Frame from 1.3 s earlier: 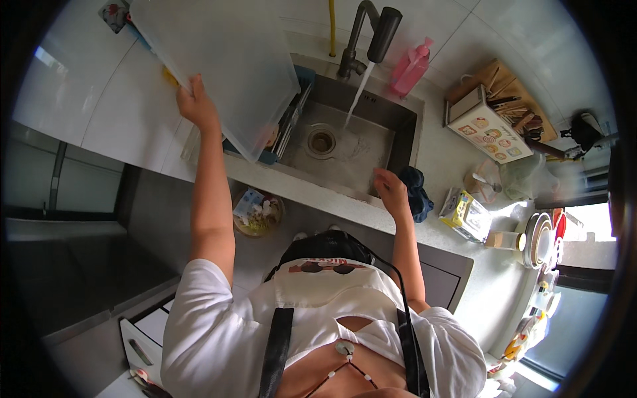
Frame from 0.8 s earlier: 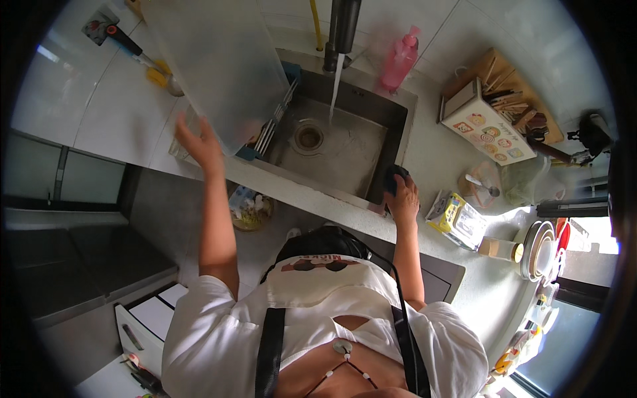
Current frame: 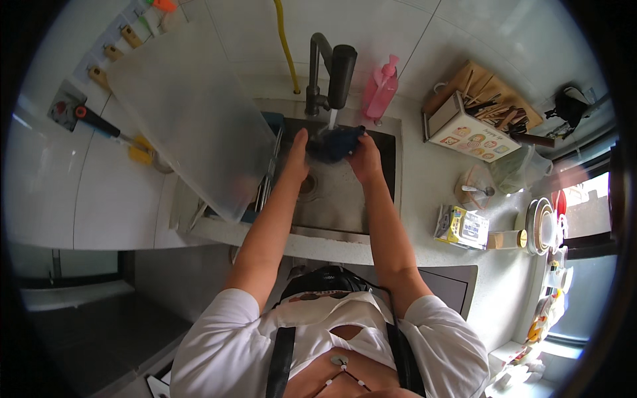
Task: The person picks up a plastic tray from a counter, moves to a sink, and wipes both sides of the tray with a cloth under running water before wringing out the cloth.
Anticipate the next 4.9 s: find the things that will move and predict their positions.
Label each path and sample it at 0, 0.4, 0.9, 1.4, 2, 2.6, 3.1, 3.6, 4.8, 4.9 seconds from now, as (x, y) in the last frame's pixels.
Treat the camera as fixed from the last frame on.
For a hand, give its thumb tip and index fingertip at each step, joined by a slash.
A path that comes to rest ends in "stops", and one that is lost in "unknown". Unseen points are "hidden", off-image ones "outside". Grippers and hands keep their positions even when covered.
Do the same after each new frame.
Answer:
dark blue cloth: (336, 144) (338, 140) (329, 144) (341, 143) (323, 139) (328, 141) (328, 138) (332, 140) (336, 177) (338, 179)
left hand: (301, 133)/(307, 135) (319, 120)/(330, 118) (327, 127)/(338, 129) (327, 144)/(327, 139) (310, 106)/(321, 107) (305, 139)/(317, 144) (315, 122)/(326, 126) (321, 122)/(328, 132) (320, 164)/(320, 161) (321, 167)/(322, 164)
right hand: (360, 136)/(352, 127) (353, 129)/(361, 121) (337, 122)/(342, 126) (362, 115)/(359, 124) (336, 161)/(342, 129) (340, 139)/(343, 120) (323, 140)/(332, 127) (339, 127)/(336, 131) (335, 175)/(341, 169) (335, 179)/(343, 172)

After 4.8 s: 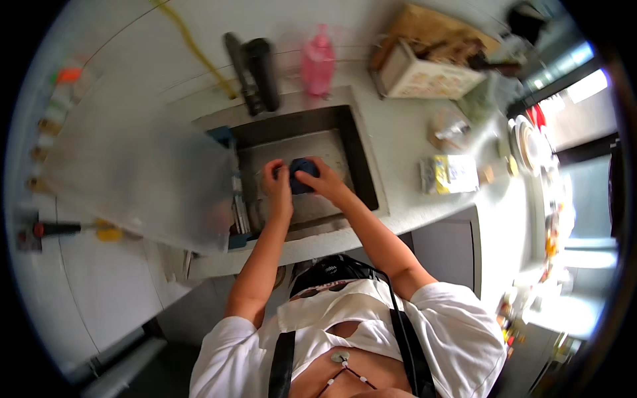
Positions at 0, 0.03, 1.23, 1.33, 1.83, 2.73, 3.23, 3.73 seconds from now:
dark blue cloth: (301, 175) (303, 177) (320, 174) (322, 177) (328, 180) (368, 175) (499, 229) (510, 251)
left hand: (281, 166)/(279, 162) (282, 168)/(282, 164) (307, 151)/(311, 158) (310, 151)/(311, 159) (328, 156)/(323, 157) (354, 161)/(350, 149) (491, 191)/(492, 185) (515, 227)/(517, 222)
right hand: (299, 173)/(303, 162) (301, 176)/(306, 164) (327, 158)/(325, 159) (328, 160)/(324, 161) (329, 165)/(323, 166) (391, 189)/(388, 169) (508, 255)/(511, 250) (515, 274)/(515, 273)

